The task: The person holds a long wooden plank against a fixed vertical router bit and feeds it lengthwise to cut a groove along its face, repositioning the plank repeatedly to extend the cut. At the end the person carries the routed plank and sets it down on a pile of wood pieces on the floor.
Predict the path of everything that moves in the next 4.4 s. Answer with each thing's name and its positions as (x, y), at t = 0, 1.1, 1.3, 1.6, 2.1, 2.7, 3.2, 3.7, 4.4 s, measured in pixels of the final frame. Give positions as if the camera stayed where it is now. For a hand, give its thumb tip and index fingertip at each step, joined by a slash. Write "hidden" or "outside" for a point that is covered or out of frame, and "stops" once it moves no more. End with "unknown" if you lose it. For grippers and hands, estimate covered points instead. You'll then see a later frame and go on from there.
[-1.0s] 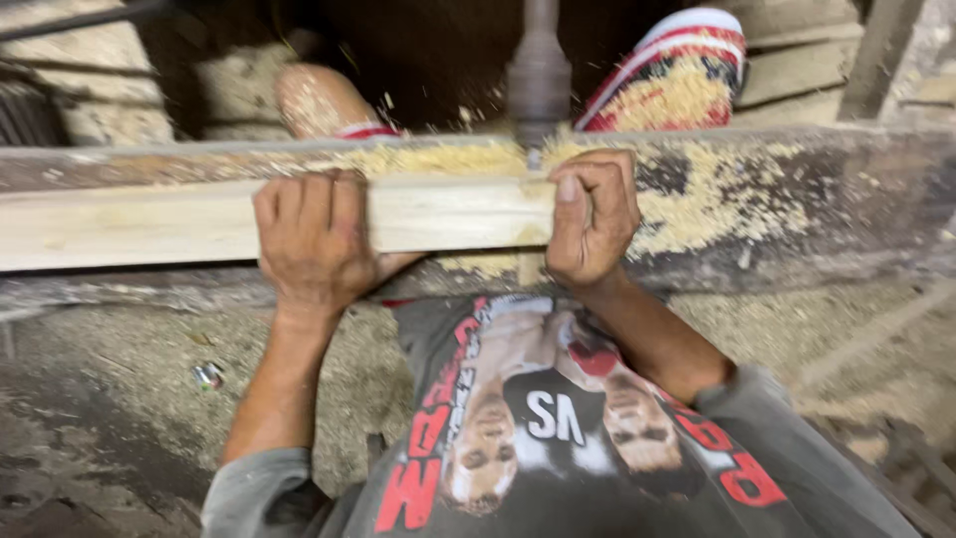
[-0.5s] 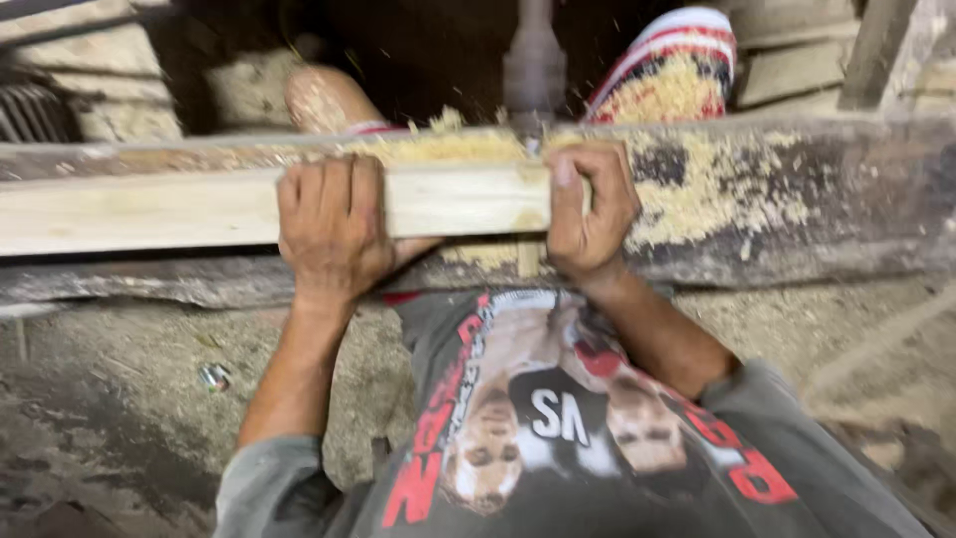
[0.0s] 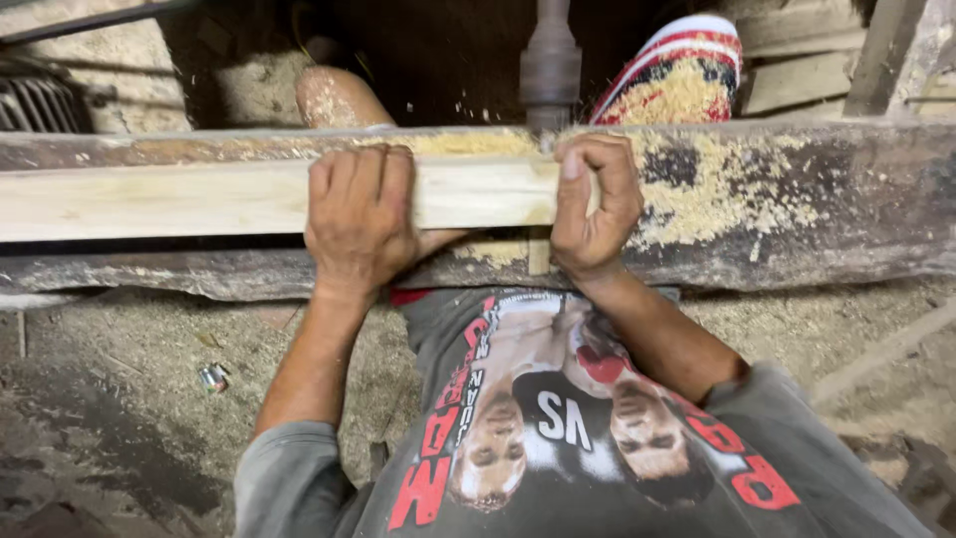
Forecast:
long pale wooden plank with slots: (217, 199) (219, 199) (209, 218) (260, 205) (331, 252) (331, 322) (324, 392) (316, 395) (299, 340)
left hand: (493, 220)/(411, 157) (489, 221)/(415, 153) (486, 235)/(418, 164) (551, 223)/(487, 138) (588, 277)/(539, 208) (476, 300)/(461, 259) (435, 351)/(476, 315) (448, 367)/(466, 344) (450, 316)/(469, 246)
right hand: (588, 163)/(582, 159) (594, 153)/(588, 161) (587, 171)/(584, 178) (656, 134)/(648, 138) (661, 231)/(676, 214) (596, 303)/(645, 260) (571, 338)/(622, 312) (527, 331)/(484, 317) (474, 300)/(456, 261)

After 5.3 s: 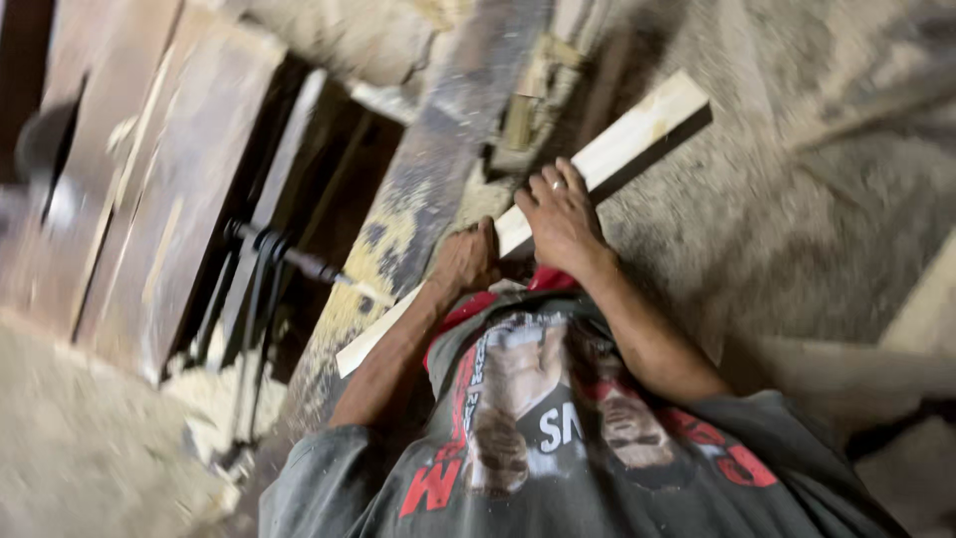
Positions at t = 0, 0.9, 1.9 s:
long pale wooden plank with slots: (518, 229) (900, 179) outside
left hand: (510, 267)/(493, 224) (833, 295)/(903, 285) outside
right hand: (540, 227)/(523, 198) (825, 258)/(876, 276) outside

